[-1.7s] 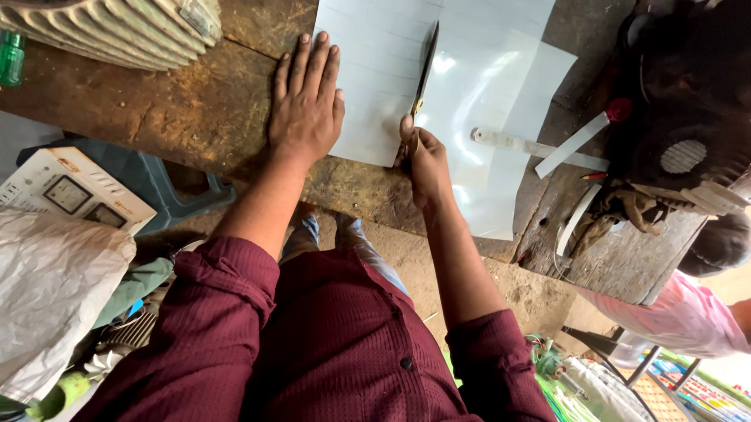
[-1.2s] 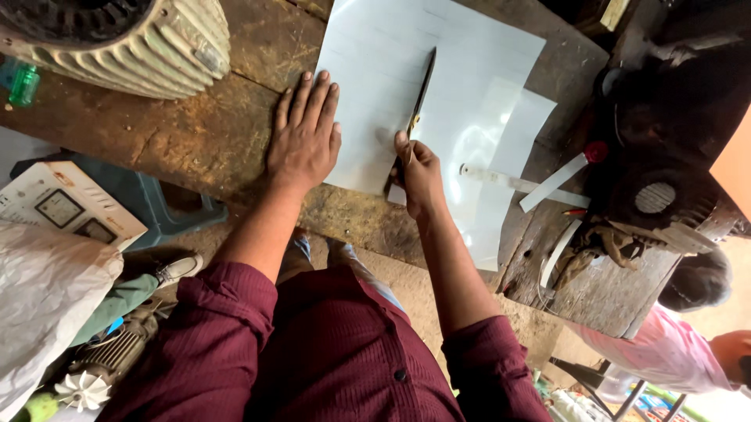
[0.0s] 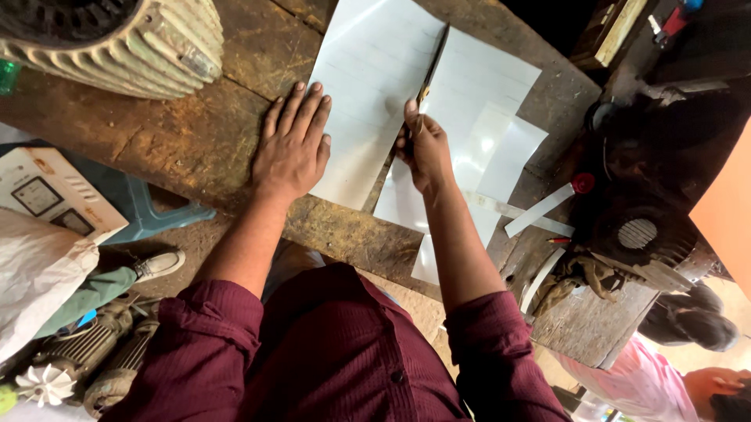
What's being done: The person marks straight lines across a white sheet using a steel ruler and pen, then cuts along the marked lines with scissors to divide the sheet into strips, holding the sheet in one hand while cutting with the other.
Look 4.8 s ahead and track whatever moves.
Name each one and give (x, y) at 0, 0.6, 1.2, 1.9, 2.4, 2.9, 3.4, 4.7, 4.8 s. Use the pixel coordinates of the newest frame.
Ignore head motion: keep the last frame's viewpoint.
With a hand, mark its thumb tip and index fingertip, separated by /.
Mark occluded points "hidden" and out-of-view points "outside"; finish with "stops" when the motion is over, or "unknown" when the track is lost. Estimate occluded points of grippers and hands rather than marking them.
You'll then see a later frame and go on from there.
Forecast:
large scissors with brass handles: (424, 94) (406, 140) (568, 190) (448, 298) (379, 286) (381, 287) (399, 298) (448, 309) (446, 307)
white sheet with ruled lines: (370, 100) (365, 114) (434, 164) (423, 187) (327, 99) (341, 126) (316, 134) (356, 207) (357, 206)
left hand: (327, 137)/(325, 96) (333, 156)/(314, 102) (388, 241)/(397, 231) (395, 259)/(408, 222) (407, 241)/(415, 222) (399, 251)/(411, 223) (380, 283)/(385, 257) (391, 328)/(397, 309) (391, 327)/(394, 308)
right hand: (410, 90)/(405, 125) (381, 159)/(392, 169) (519, 225)/(505, 222) (399, 332)/(397, 316) (326, 347)/(335, 325) (329, 335)/(341, 337) (343, 352)/(350, 334) (383, 347)/(382, 339) (382, 344)/(381, 336)

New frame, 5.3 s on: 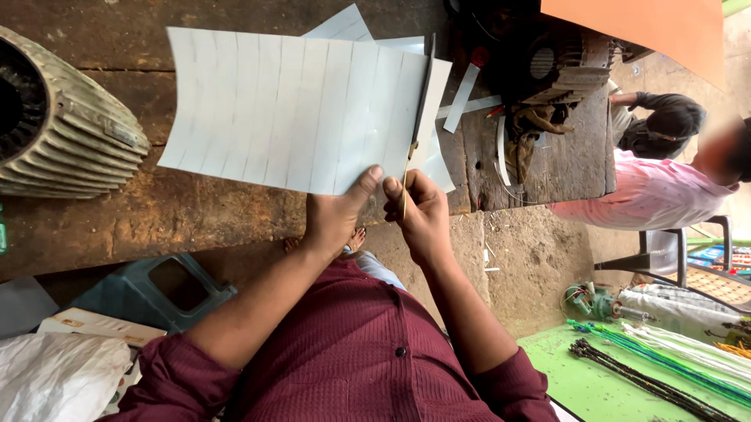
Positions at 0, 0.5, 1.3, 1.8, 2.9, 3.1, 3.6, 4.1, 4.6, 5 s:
large scissors with brass handles: (417, 135) (409, 160) (379, 185) (385, 179) (418, 158) (416, 162) (427, 137) (423, 137) (382, 188) (384, 185)
white sheet with ruled lines: (299, 114) (293, 92) (200, 73) (219, 73) (271, 98) (272, 100) (284, 100) (285, 93) (241, 59) (231, 72)
left hand: (376, 174)/(370, 166) (341, 141)/(340, 135) (340, 100)/(342, 98) (351, 113)/(352, 118) (379, 171)/(377, 157) (379, 175)/(377, 163) (384, 178)/(378, 164) (354, 156)/(348, 142) (347, 95)/(347, 93) (346, 100)/(345, 98)
right hand: (390, 181)/(392, 195) (392, 204)/(387, 208) (367, 246)/(369, 240) (372, 238)/(374, 238) (392, 213)/(392, 218) (389, 215)/(390, 220) (399, 191)/(398, 202) (397, 184)/(400, 201) (377, 250)/(369, 240) (370, 245)/(377, 247)

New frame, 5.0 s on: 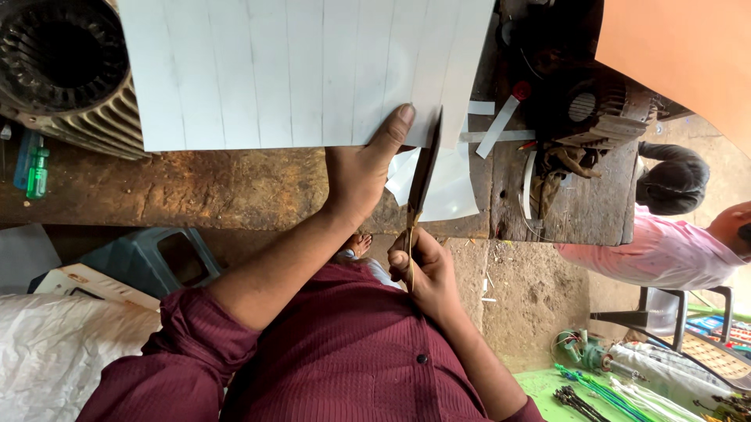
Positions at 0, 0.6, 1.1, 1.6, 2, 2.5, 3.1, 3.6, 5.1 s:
large scissors with brass handles: (417, 199) (425, 196) (443, 189) (459, 183) (472, 167) (437, 200) (416, 201) (428, 195) (477, 178)
white sheet with ruled lines: (305, 70) (323, 78) (344, 92) (350, 109) (359, 106) (320, 69) (322, 73) (335, 78) (386, 119)
left hand: (406, 114)/(402, 112) (414, 144)/(410, 139) (419, 174)/(413, 162) (423, 195)/(417, 182) (423, 196)/(419, 184) (388, 126)/(379, 116) (401, 110)/(399, 104) (410, 132)/(404, 128) (431, 195)/(426, 180)
right hand: (394, 255)/(398, 258) (397, 246)/(399, 250) (411, 236)/(410, 243) (423, 227)/(421, 238) (438, 204)/(433, 220) (431, 247)/(406, 235) (398, 256)/(394, 253) (402, 250)/(403, 253) (441, 222)/(429, 224)

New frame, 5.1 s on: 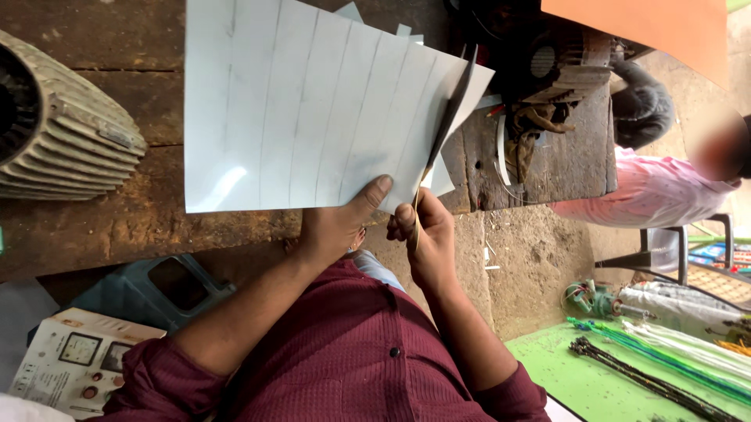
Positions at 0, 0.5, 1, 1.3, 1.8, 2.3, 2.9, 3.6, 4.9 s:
large scissors with brass handles: (433, 155) (429, 152) (412, 169) (381, 191) (382, 192) (390, 180) (403, 174) (416, 170) (378, 189)
white sheet with ruled lines: (323, 111) (323, 104) (286, 82) (276, 63) (272, 73) (294, 77) (315, 90) (333, 106) (301, 62)
left hand: (384, 181)/(379, 166) (365, 169)/(363, 189) (347, 142)/(338, 127) (345, 107)/(338, 102) (348, 107)/(345, 104) (363, 132)/(356, 120) (375, 155)/(367, 144) (385, 180)/(379, 164) (343, 94)/(336, 84)
right hand: (403, 206)/(395, 209) (400, 200)/(398, 212) (404, 205)/(389, 211) (381, 256)/(367, 247) (370, 251)/(371, 249) (373, 241)/(373, 237) (378, 228)/(380, 232) (391, 216)/(389, 223) (369, 251)/(366, 244)

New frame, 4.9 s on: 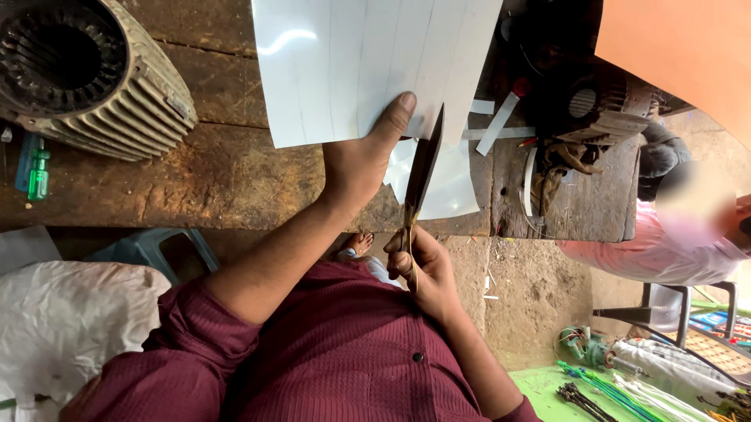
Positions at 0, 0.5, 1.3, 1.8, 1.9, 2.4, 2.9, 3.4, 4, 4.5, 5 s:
large scissors with brass handles: (414, 199) (415, 198) (441, 186) (456, 187) (456, 186) (458, 183) (475, 164) (477, 157) (472, 200) (485, 196) (502, 186)
white sheet with ruled lines: (373, 68) (367, 70) (401, 92) (412, 114) (411, 115) (407, 122) (417, 121) (421, 104) (453, 99) (477, 106) (491, 118)
left hand: (408, 104)/(400, 94) (405, 104)/(399, 93) (423, 152)/(412, 142) (429, 179)/(420, 165) (428, 184)/(422, 173) (424, 188)/(418, 174) (429, 180)/(423, 169) (439, 159)/(425, 145) (487, 132)/(472, 127) (504, 155)/(484, 136) (513, 176)/(487, 153)
right hand: (397, 258)/(391, 250) (394, 254)/(395, 254) (412, 239)/(406, 237) (424, 231)/(415, 233) (423, 232)/(416, 232) (425, 227)/(419, 232) (442, 204)/(439, 221) (461, 193)/(451, 206) (467, 257)/(454, 250) (478, 250)/(466, 247) (487, 238)/(476, 239)

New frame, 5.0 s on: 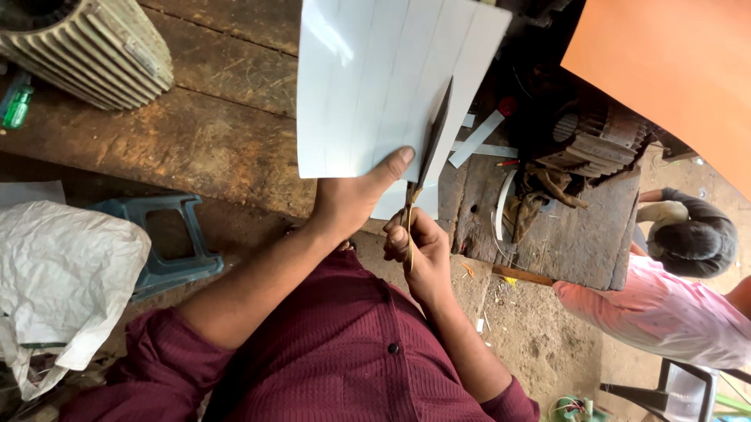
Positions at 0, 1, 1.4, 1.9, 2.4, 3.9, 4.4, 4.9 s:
large scissors with brass handles: (421, 178) (445, 164) (450, 152) (442, 137) (396, 191) (422, 177) (433, 171) (441, 165)
white sheet with ruled lines: (387, 88) (401, 104) (400, 107) (390, 102) (376, 49) (406, 87) (410, 99) (409, 103)
left hand: (405, 153)/(393, 131) (417, 174)/(410, 162) (412, 177)/(405, 168) (382, 160)/(375, 147) (379, 106)/(372, 95) (399, 152)/(392, 143) (404, 168)/(398, 157) (408, 174)/(402, 161)
right hand: (394, 229)/(392, 234) (415, 208)/(408, 218) (417, 194)/(416, 209) (417, 173)/(413, 194) (388, 253)/(373, 241) (396, 223)/(391, 226) (406, 213)/(399, 220) (411, 204)/(405, 214)

